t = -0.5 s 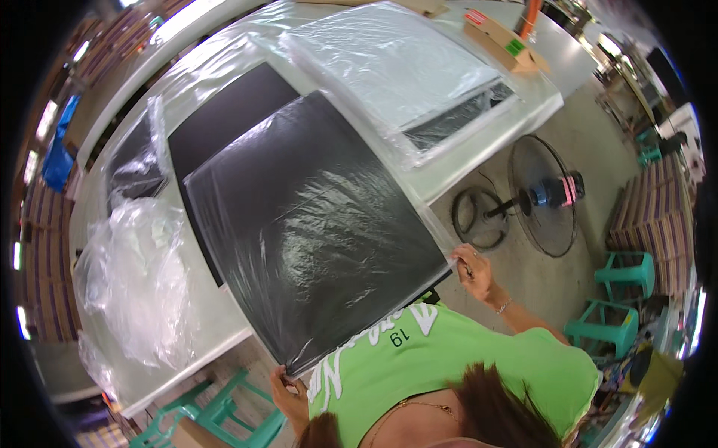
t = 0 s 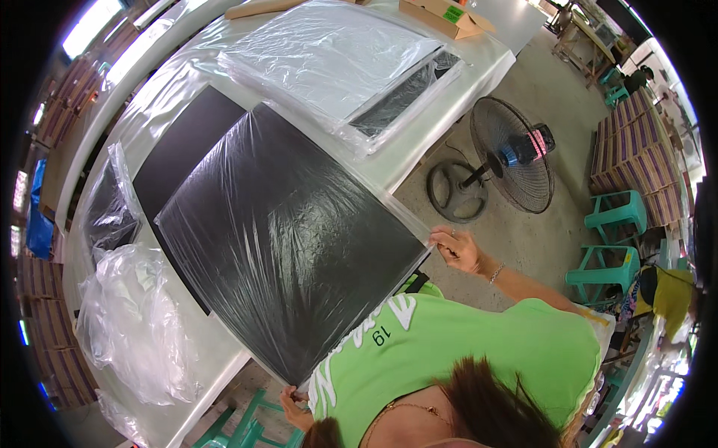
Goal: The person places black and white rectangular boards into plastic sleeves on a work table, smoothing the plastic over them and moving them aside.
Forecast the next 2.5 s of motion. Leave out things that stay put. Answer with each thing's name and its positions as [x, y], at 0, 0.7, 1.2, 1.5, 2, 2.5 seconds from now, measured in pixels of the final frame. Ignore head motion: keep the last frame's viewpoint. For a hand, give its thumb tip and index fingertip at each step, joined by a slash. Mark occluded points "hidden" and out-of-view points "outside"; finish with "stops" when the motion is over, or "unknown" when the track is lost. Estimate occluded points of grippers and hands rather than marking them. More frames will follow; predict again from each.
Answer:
black board in clear plastic sleeve: [287, 235] [283, 228] [277, 224] [256, 125] [318, 2] [337, 45]
left hand: [301, 393]/[292, 389] [293, 337]/[276, 330] [293, 320]/[268, 313] [276, 296]/[248, 290] [317, 86]/[270, 74] [350, 102]/[301, 95]
right hand: [441, 245]/[434, 239] [406, 221]/[395, 213] [399, 233]/[385, 193] [418, 150]/[415, 108] [426, 16]/[432, 7] [426, 37]/[435, 37]

